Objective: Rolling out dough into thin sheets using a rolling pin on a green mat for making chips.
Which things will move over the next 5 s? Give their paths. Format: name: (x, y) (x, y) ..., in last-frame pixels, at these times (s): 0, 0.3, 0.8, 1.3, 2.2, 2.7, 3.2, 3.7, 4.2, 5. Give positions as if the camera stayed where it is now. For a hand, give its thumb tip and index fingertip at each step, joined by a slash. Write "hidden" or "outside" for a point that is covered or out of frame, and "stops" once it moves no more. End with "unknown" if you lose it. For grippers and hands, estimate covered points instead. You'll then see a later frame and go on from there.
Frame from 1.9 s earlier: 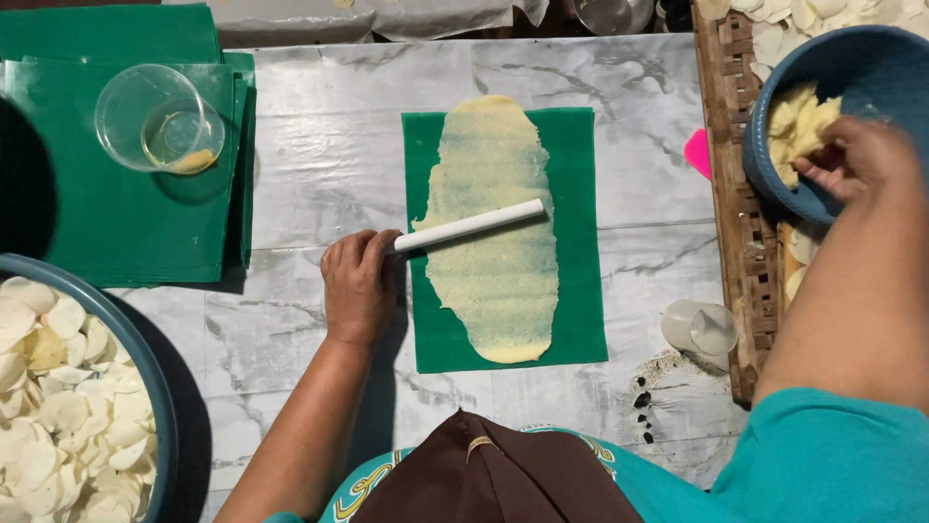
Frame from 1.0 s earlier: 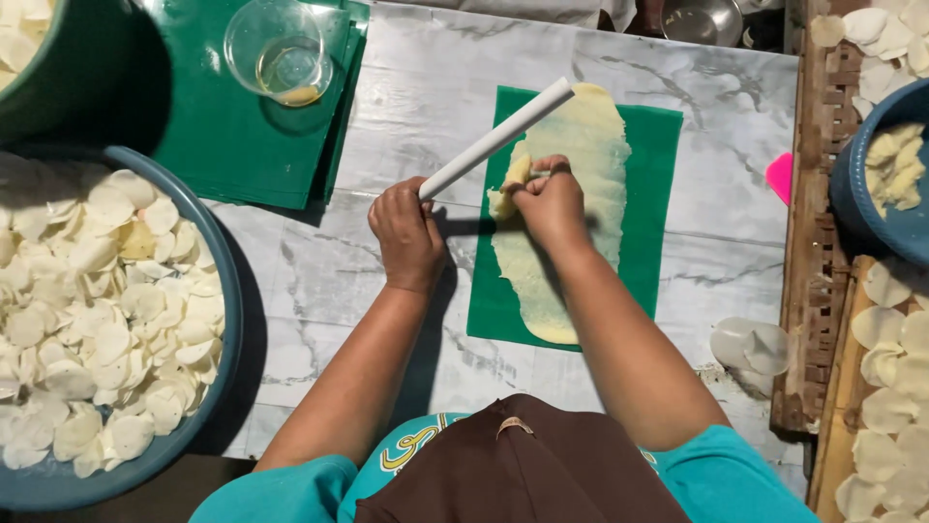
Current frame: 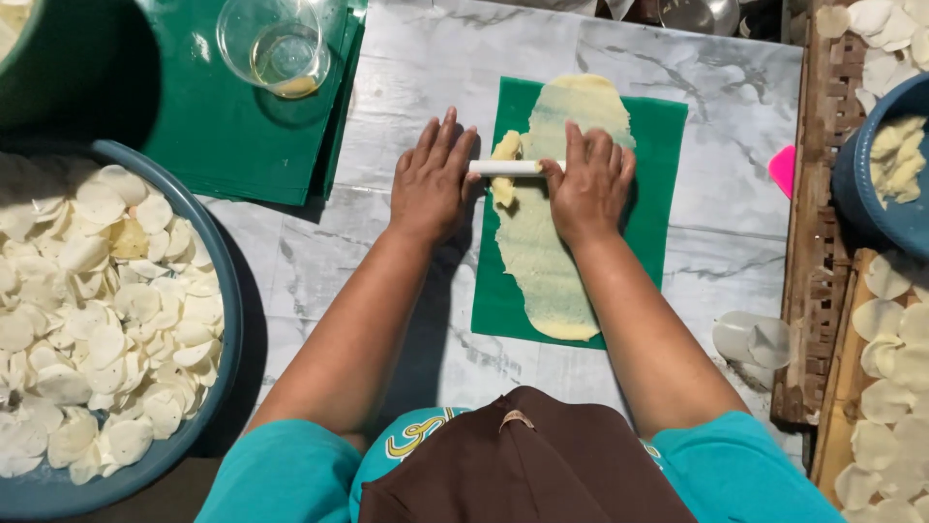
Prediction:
white rolling pin: (515, 169) (523, 174) (512, 180) (514, 163) (522, 172) (521, 154) (519, 161) (515, 188) (483, 208) (629, 183)
left hand: (478, 174)/(474, 131) (480, 171)/(478, 130) (467, 158)/(457, 113) (470, 112)/(455, 68) (460, 157)/(472, 145) (483, 138)/(476, 103) (471, 98)/(455, 56) (465, 150)/(449, 105) (525, 305)/(518, 239) (520, 339)/(530, 323)
right hand: (539, 162)/(569, 130) (548, 155)/(569, 147) (542, 176)/(564, 128) (544, 123)/(567, 81) (572, 196)/(561, 157) (545, 150)/(574, 111) (568, 108)/(597, 75) (559, 165)/(592, 130) (531, 196)/(555, 147) (632, 256)/(648, 239)

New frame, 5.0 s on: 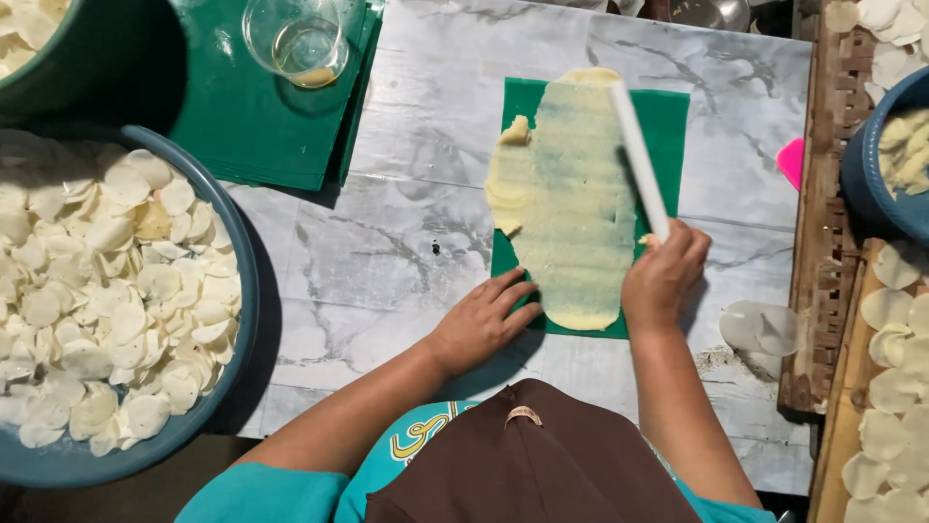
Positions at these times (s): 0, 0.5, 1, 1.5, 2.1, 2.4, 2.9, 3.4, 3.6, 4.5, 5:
white rolling pin: (642, 166) (650, 204) (534, 185) (525, 194) (525, 211) (521, 229) (527, 233) (542, 138) (552, 119) (567, 100) (571, 103)
left hand: (531, 318)/(542, 303) (514, 318)/(513, 308) (505, 138)/(498, 102) (484, 158)/(469, 110) (479, 158)/(465, 107) (480, 209)/(469, 163) (464, 218)/(477, 204) (505, 89)/(484, 44) (504, 39)/outside (499, 93)/(517, 58) (507, 92)/(509, 50)
right hand: (644, 239)/(660, 222) (650, 275)/(670, 263) (583, 210)/(578, 181) (569, 176)/(593, 137) (574, 166)/(597, 125) (565, 221)/(578, 178) (575, 251)/(569, 224) (578, 111)/(608, 64) (588, 53)/(622, 12) (580, 127)/(587, 80) (571, 121)/(588, 70)

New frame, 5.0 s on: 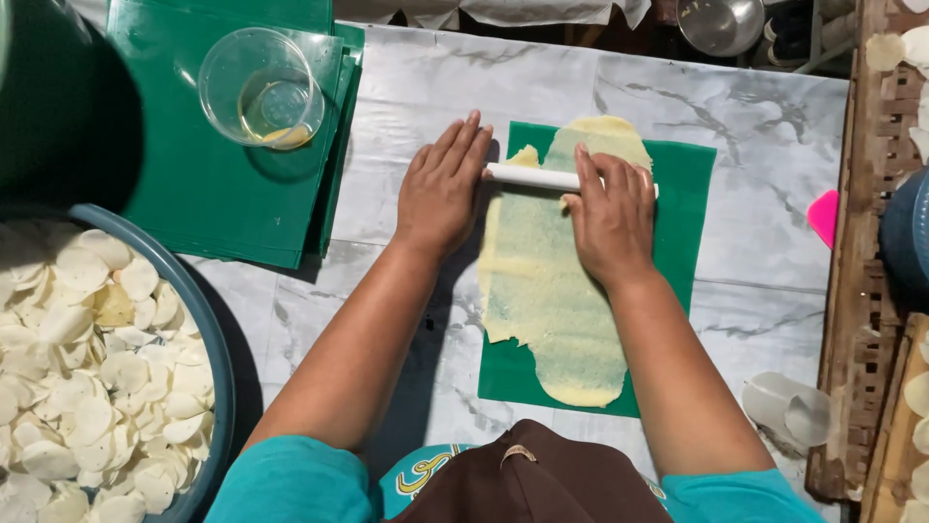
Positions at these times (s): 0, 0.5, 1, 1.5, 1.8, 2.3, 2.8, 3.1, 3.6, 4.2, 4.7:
white rolling pin: (559, 180) (555, 186) (547, 133) (538, 149) (541, 132) (537, 123) (540, 220) (537, 238) (524, 289) (527, 303) (526, 324)
left hand: (491, 169)/(491, 128) (489, 183)/(478, 133) (489, 86)/(475, 42) (491, 108)/(480, 52) (489, 72)/(473, 19) (490, 130)/(478, 103) (474, 224)/(477, 199) (489, 156)/(466, 111) (468, 257)/(459, 208) (458, 246)/(440, 199) (459, 259)/(430, 212)
right hand: (559, 196)/(575, 147) (563, 220)/(584, 166) (571, 104)/(599, 57) (566, 140)/(600, 89) (568, 107)/(598, 61) (582, 140)/(587, 118) (584, 238)/(580, 203) (593, 178)/(618, 136) (568, 279)/(589, 237) (566, 260)/(593, 216) (572, 274)/(601, 233)

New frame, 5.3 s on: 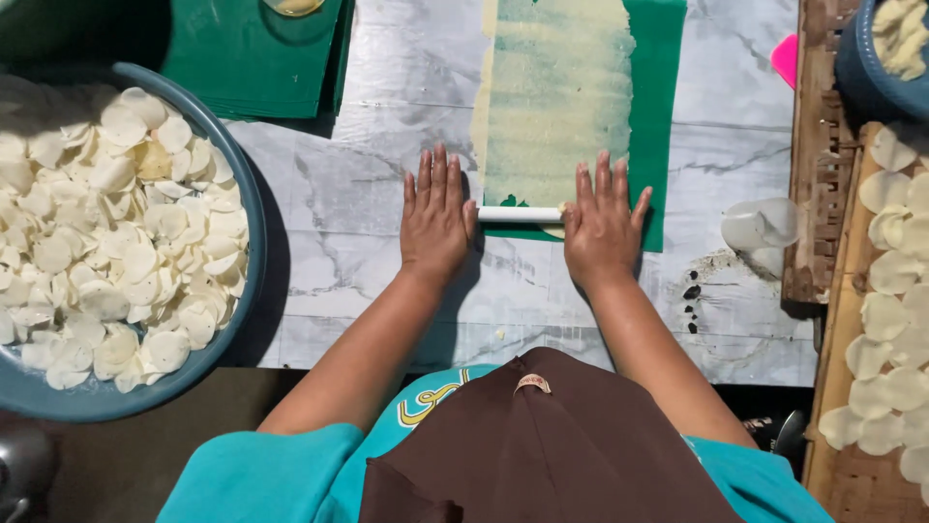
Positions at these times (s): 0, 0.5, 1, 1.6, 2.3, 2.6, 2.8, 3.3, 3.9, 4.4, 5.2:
white rolling pin: (525, 215) (552, 263) (528, 289) (523, 283) (544, 286) (547, 273) (551, 239) (554, 188) (546, 179) (543, 187) (541, 156)
small lump of yellow dough: hidden outside outside outside (605, 136) (526, 173) (531, 183) stops
left hand: (472, 204)/(455, 158) (477, 273)/(482, 251) (458, 278)/(455, 260) (456, 274)/(451, 255) (480, 268)/(465, 253) (503, 266)/(481, 245) (498, 243)/(492, 220) (503, 178)/(505, 158) (498, 141)/(481, 105) (494, 155)/(482, 107) (498, 107)/(473, 59)
right hand: (566, 208)/(580, 166) (624, 293)/(618, 269) outside (918, 49)/outside (609, 154)/(600, 117) (537, 180)/(541, 150) (568, 236)/(565, 188) (582, 197)/(582, 157) (566, 164)/(576, 122) (561, 190)/(579, 141) (559, 119)/(581, 76)

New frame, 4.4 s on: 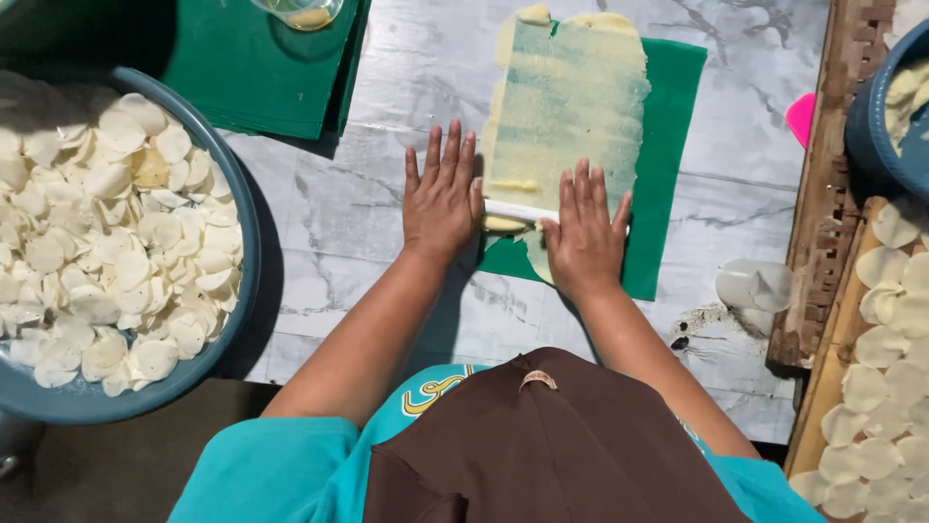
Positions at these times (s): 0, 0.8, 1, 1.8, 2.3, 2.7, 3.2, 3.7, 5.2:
white rolling pin: (525, 214) (525, 184) (528, 166) (527, 214) (524, 212) (525, 214) (527, 232) (528, 226) (521, 239)
left hand: (479, 178)/(470, 131) (486, 133)/(465, 85) (487, 93)/(461, 44) (472, 205)/(480, 172) (480, 188)/(484, 156) (471, 201)/(480, 181) (475, 212)/(473, 180) (478, 211)/(467, 168) (481, 230)/(485, 211)
right hand: (542, 218)/(563, 171) (545, 148)/(570, 108) (552, 103)/(585, 56) (565, 231)/(560, 201) (554, 213)/(559, 174) (549, 226)/(548, 198) (545, 246)/(558, 204) (543, 239)/(566, 196) (546, 251)/(552, 220)

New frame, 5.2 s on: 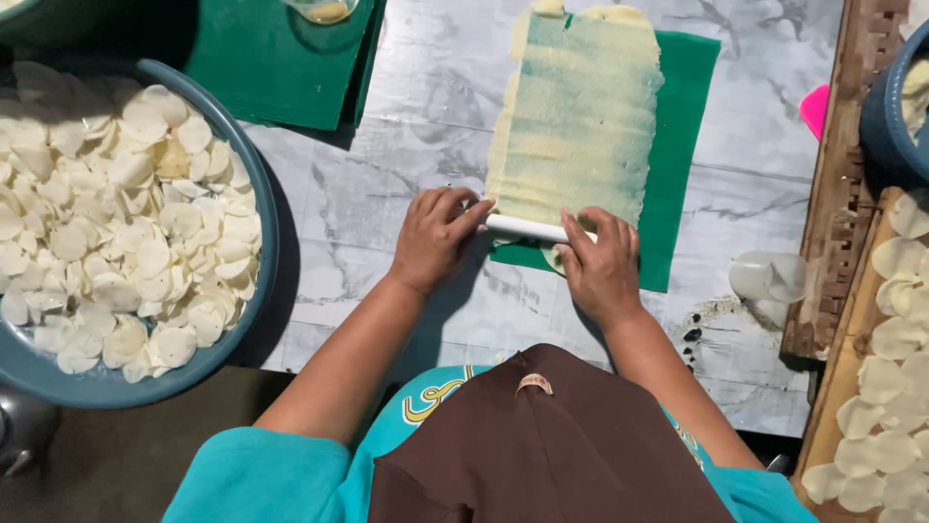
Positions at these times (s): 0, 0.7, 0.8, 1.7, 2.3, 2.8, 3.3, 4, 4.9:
white rolling pin: (528, 228) (529, 211) (531, 195) (530, 207) (534, 177) (537, 200) (537, 260) (543, 176) (582, 61)
left hand: (488, 220)/(492, 200) (483, 165)/(470, 117) (485, 146)/(471, 96) (487, 188)/(475, 143) (489, 131)/(475, 83) (494, 145)/(477, 98) (478, 252)/(484, 220) (495, 160)/(479, 113) (517, 11)/outside
right hand: (555, 241)/(560, 208) (565, 188)/(591, 150) (569, 166)/(594, 123) (560, 208)/(587, 165) (570, 148)/(593, 107) (589, 154)/(607, 115) (567, 273)/(573, 234) (568, 178)/(602, 131) (595, 27)/outside

